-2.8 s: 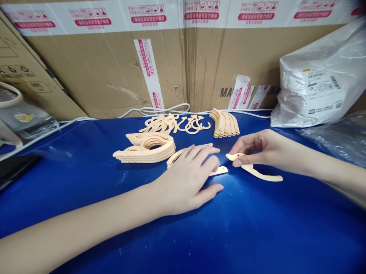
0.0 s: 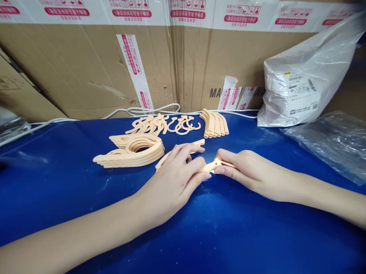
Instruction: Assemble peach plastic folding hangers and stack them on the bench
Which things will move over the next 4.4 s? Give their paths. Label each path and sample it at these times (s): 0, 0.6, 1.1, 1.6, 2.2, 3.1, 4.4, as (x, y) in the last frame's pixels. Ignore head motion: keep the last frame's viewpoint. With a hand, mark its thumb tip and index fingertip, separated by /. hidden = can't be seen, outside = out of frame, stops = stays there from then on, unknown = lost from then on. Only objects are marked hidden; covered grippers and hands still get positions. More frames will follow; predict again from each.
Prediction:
peach folding hanger: (189, 159) (189, 161) (189, 162) (189, 162) (189, 164) (190, 167) (189, 173)
peach hanger end piece: (227, 164) (224, 168) (223, 170) (227, 165) (224, 169) hidden (204, 167)
left hand: (207, 173)/(201, 181) (205, 175)/(201, 181) (207, 176)/(201, 182) (206, 174)/(202, 180) (206, 177)/(204, 181) (206, 179)/(203, 187) (190, 164)/(193, 155)
right hand: (213, 169)/(229, 174) (215, 173)/(225, 174) (215, 174)/(227, 174) (212, 173)/(230, 175) (215, 175)/(226, 174) (215, 179)/(230, 173) (221, 199)/(211, 192)

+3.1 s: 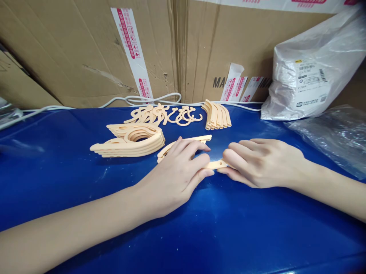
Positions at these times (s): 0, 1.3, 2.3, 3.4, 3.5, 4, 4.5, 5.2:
peach folding hanger: (193, 156) (192, 162) (194, 163) (201, 186) (201, 184) (205, 164) (201, 164) (195, 167)
left hand: (211, 168)/(206, 177) (193, 153)/(197, 144) (198, 163)/(197, 152) (192, 195)/(203, 159) (195, 205)/(204, 158) (199, 181)/(209, 150) (204, 191)/(205, 137) (200, 195)/(197, 141)
right hand: (220, 168)/(235, 163) (226, 189)/(216, 182) (228, 180)/(207, 180) (222, 171)/(205, 163) (221, 171)/(205, 161) (221, 158)/(233, 165) (224, 157)/(232, 167) (218, 165)/(231, 171)

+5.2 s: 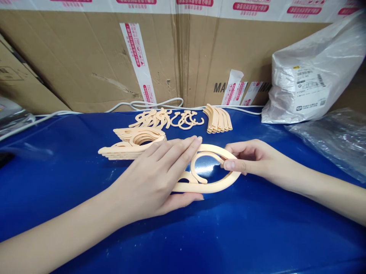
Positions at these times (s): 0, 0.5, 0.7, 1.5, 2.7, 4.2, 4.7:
peach folding hanger: (198, 169) (200, 174) (199, 172) (136, 136) (137, 136) (133, 136) (133, 136)
left hand: (203, 195)/(200, 145) (205, 200)/(202, 147) (202, 195)/(203, 146) (137, 145)/(140, 122) (140, 147)/(142, 124) (116, 131)/(119, 128) (119, 130)/(120, 126)
right hand: (219, 167)/(231, 173) (221, 173)/(230, 176) (236, 142)/(231, 171) (219, 164)/(210, 155) stops

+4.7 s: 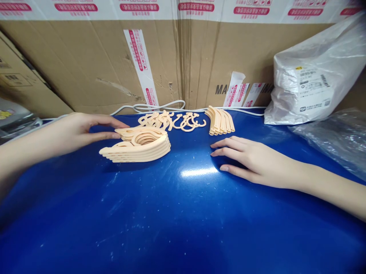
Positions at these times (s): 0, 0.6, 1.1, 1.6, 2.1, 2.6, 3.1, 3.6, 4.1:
curved peach hanger arm: hidden hidden hidden (235, 119) (232, 118) (239, 117) (247, 104) (215, 183) (213, 184)
curved peach hanger arm: hidden hidden hidden (231, 119) (228, 119) (237, 119) (245, 106) (216, 189) (218, 193)
left hand: (124, 134)/(125, 130) (120, 136)/(119, 128) (107, 121)/(105, 114) (190, 192)/(206, 171) (191, 192)/(203, 170) (188, 192)/(199, 170) (186, 191)/(197, 171) (187, 190)/(185, 174) (188, 198)/(185, 187)
right hand: (223, 168)/(213, 159) (223, 168)/(213, 159) (223, 168)/(212, 159) (223, 166)/(213, 157) (231, 117)/(231, 113) (231, 119)/(234, 109) (241, 107)/(249, 108) (216, 191)/(206, 184) (200, 157)/(200, 148)

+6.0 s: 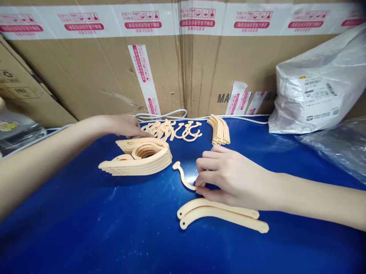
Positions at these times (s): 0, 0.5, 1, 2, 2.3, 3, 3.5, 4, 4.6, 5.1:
pair of peach hanger end pieces: (149, 130) (150, 130) (151, 130) (143, 105) (194, 136) (219, 147) (236, 160) (233, 158) (229, 162) (230, 162)
left hand: (161, 136)/(140, 135) (153, 137)/(144, 140) (152, 139)/(147, 139) (139, 110)/(131, 110) (190, 142)/(174, 138) (215, 153)/(203, 147) (148, 118)/(145, 127) (159, 114)/(154, 119) (187, 186)/(200, 180) (190, 188)/(191, 179)
right hand: (198, 187)/(202, 189) (193, 188)/(199, 185) (193, 187)/(200, 185) (194, 178)/(198, 173) (212, 127)/(203, 115) (228, 151)/(215, 140) (246, 158)/(234, 155) (246, 159)/(236, 154) (243, 163)/(234, 157) (245, 166)/(234, 160)

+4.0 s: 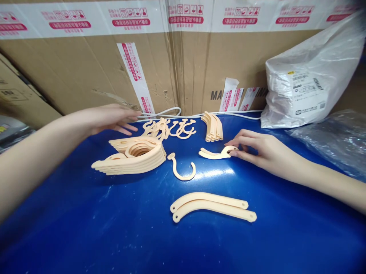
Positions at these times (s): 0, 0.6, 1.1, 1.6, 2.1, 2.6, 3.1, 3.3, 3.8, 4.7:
curved peach hanger arm: (214, 207) (214, 207) (214, 207) (214, 207) (214, 207) (214, 207) (214, 207) (214, 207) (214, 208) (191, 180)
peach hanger hook: (180, 177) (181, 175) (178, 173) (176, 173) (176, 173) (184, 174) (187, 178) (183, 166) (234, 111) (208, 150)
pair of peach hanger end pieces: (220, 153) (217, 157) (218, 157) (215, 163) stops
left hand: (148, 113)/(145, 118) (173, 181)/(188, 175) (177, 182)/(180, 174) (171, 182)/(177, 179) (174, 181)/(174, 182) (178, 187)/(182, 181) (165, 204)/(182, 192) (171, 207)/(186, 206) (188, 212)/(181, 210) (176, 175)/(171, 176)
right hand: (231, 153)/(224, 149) (229, 157)/(222, 152) (231, 160)/(222, 155) (228, 161)/(219, 157) (229, 161)/(218, 156) (202, 165)/(185, 149) (184, 178)/(183, 180) (191, 171)/(194, 171) (221, 128)/(230, 139) (201, 165)/(207, 170)

